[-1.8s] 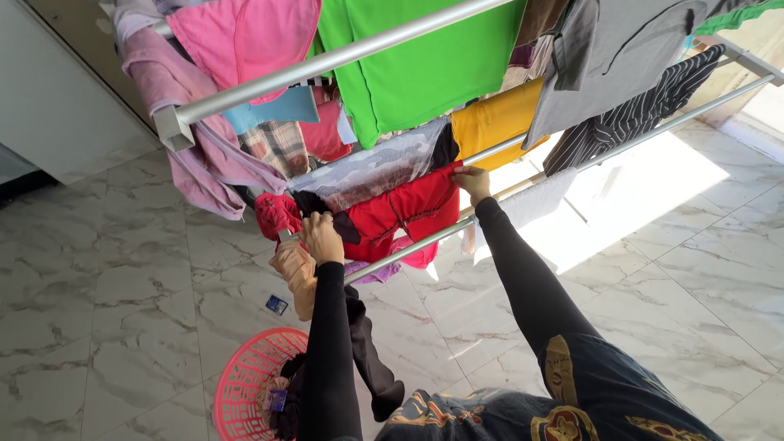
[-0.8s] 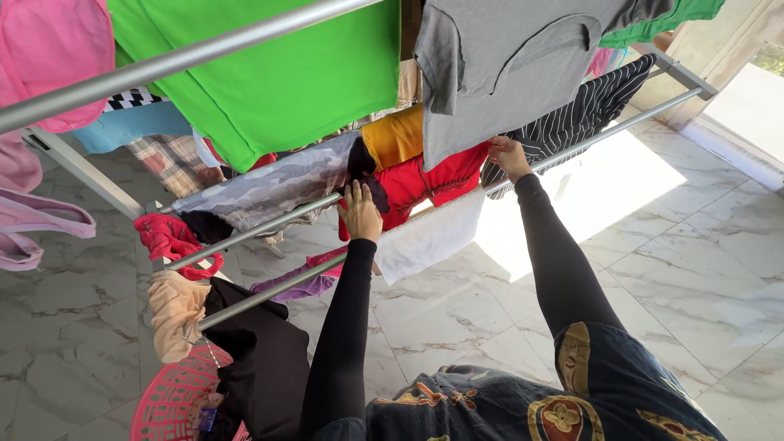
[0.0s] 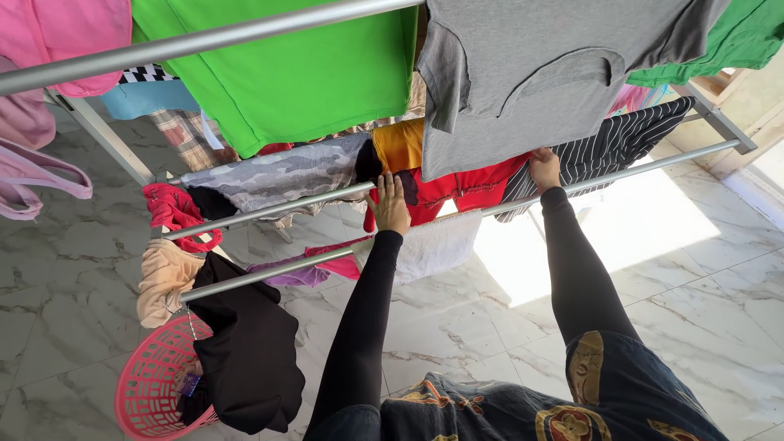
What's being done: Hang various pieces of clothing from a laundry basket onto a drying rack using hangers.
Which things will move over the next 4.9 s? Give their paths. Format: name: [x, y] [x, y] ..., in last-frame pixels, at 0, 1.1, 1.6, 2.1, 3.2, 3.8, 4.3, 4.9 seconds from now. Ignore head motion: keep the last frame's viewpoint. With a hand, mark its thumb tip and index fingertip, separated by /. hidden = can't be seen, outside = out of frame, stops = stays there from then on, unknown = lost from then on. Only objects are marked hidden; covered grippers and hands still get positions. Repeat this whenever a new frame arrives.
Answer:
red garment with dark trim: [453, 190] [386, 215] stops
gray shorts with blue patch: hidden hidden hidden outside [173, 413] [159, 416] outside outside
dark green garment: hidden hidden hidden hidden hidden [208, 437] outside outside
left hand: [403, 207]/[397, 176] outside/[14, 419] outside outside [72, 411]/[92, 398] [55, 409]/[76, 419] outside outside
right hand: [531, 157]/[528, 150] [125, 408]/[131, 355] outside [18, 391]/[47, 368] [176, 405]/[205, 373] [183, 394]/[194, 391] [8, 348]/outside outside

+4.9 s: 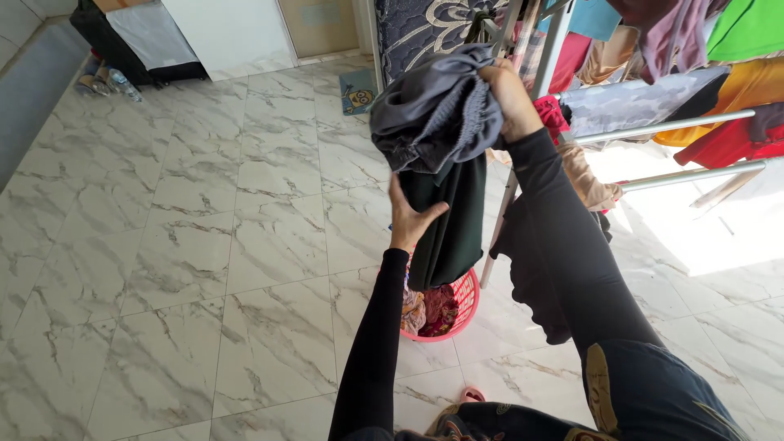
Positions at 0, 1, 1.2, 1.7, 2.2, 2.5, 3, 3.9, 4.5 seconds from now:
gray shorts with blue patch: [435, 113] [413, 219] [405, 223] [412, 239] [441, 270] [511, 297] [637, 299] [740, 317] outside
dark green garment: [446, 227] [409, 308] stops
left hand: [447, 204]/[393, 168] [403, 174]/[399, 169] [405, 161]/[398, 147] [373, 180]/[381, 160] [416, 225]/[426, 218] [480, 219]/[473, 210] [590, 233]/[600, 223] outside [736, 154]/[734, 135]
right hand: [478, 73]/[469, 67] [443, 179]/[443, 181] [427, 198]/[425, 195] [471, 175]/[475, 163] [521, 223]/[533, 209] [604, 235]/[616, 199] [752, 265]/[782, 265] [756, 311]/[726, 291] outside

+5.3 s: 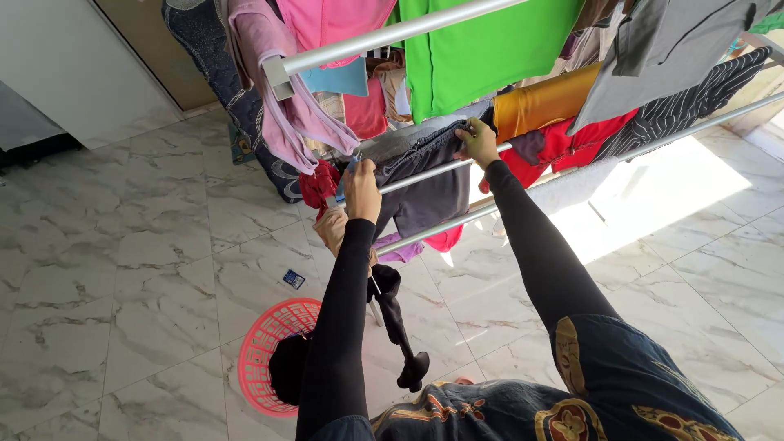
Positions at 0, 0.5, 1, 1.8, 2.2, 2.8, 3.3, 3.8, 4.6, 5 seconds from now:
gray shorts with blue patch: [423, 181] [453, 158] [450, 160] [473, 185] [469, 178] [440, 219] stops
left hand: [373, 178]/[373, 169] [408, 159]/[399, 154] [407, 157]/[398, 151] [434, 220]/[428, 214] [423, 205]/[413, 195] [382, 238]/[358, 221] [201, 370]/[176, 357] [183, 394]/[161, 383] [214, 364]/[204, 354] [234, 352]/[224, 341]
right hand: [456, 132]/[460, 129] [488, 114]/[487, 107] [487, 123]/[484, 118] [518, 193]/[520, 179] [513, 189]/[506, 185] [436, 236]/[427, 223] [284, 342]/[269, 332] [246, 371]/[236, 359] [271, 398]/[273, 366] [287, 407]/[280, 370]

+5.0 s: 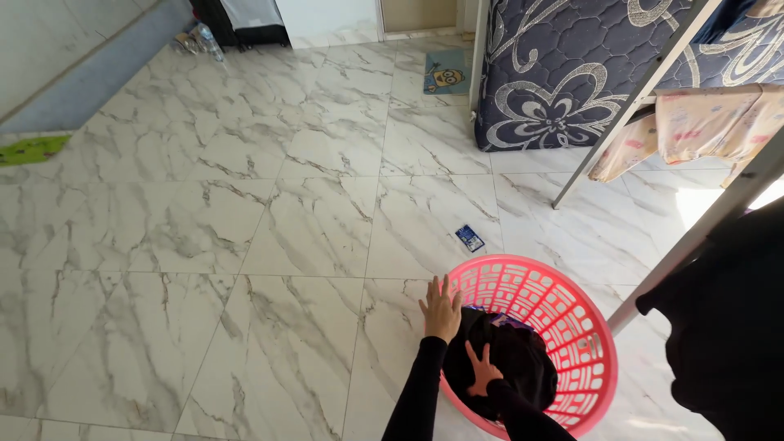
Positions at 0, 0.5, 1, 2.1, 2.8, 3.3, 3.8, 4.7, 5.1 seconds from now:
dark green garment: [502, 361] [509, 364] [603, 122] [663, 207] [719, 148] hidden outside [625, 63] [614, 148]
left hand: [461, 292]/[445, 276] [461, 286]/[446, 268] [556, 223]/[513, 150] outside unknown
right hand: [469, 391]/[467, 342] [517, 334]/[512, 323] [688, 97]/[656, 86] outside outside outside outside [680, 247]/[682, 169] [593, 252]/[591, 255]

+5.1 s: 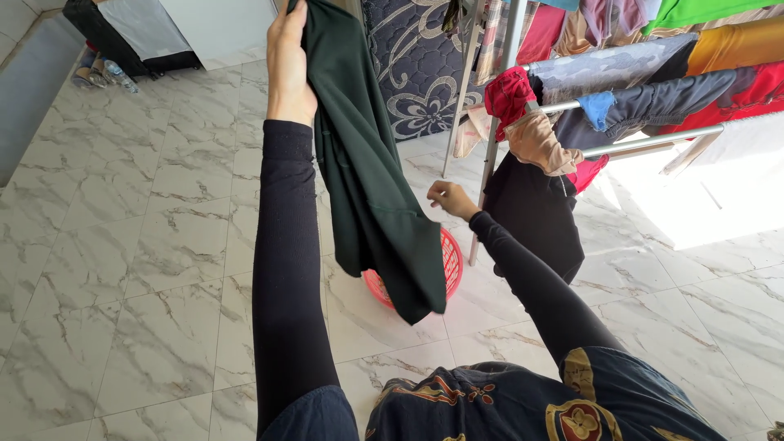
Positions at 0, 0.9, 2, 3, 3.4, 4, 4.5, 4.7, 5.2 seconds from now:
dark green garment: [374, 172] [403, 190] [610, 303] outside outside outside outside outside outside
left hand: [298, 8]/outside [335, 83]/[319, 68] [673, 224]/[697, 216] outside outside outside outside outside outside
right hand: [427, 197]/[429, 199] [482, 132]/[461, 132] outside/[734, 232] outside outside unknown

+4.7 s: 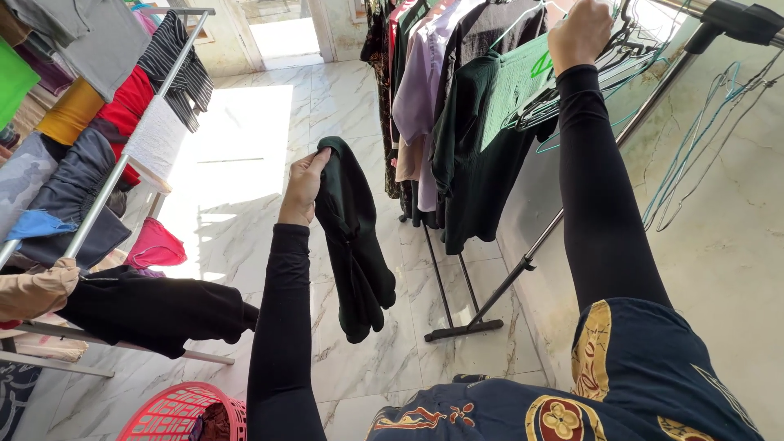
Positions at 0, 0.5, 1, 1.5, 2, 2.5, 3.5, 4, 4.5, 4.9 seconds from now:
dark green garment: [353, 236] [327, 262] [279, 309] [239, 315] [229, 327] [244, 341] [247, 320] [219, 320] [236, 324] [282, 303]
bright green plastic hanger: [543, 64] [413, 86] [301, 232] [240, 273] [268, 237] [264, 238] [225, 228] [220, 232] [209, 227] [257, 207]
left hand: [324, 149]/[339, 153] [280, 178]/[277, 137] [232, 202]/[226, 224] [217, 206]/[228, 227] [232, 251]/[243, 223] [223, 257]/[231, 235] [211, 244]/[214, 234] [160, 230]/[163, 216] [141, 234]/[150, 225] [234, 210]/[235, 208]
right hand: [571, 18]/[573, 22] [439, 95]/[437, 75] [342, 241]/[329, 226] [276, 283]/[252, 275] [286, 251]/[273, 240] [292, 248]/[281, 258] [204, 223]/[208, 196] [220, 200]/[223, 200] [211, 177]/[214, 180] [255, 160]/[261, 163]

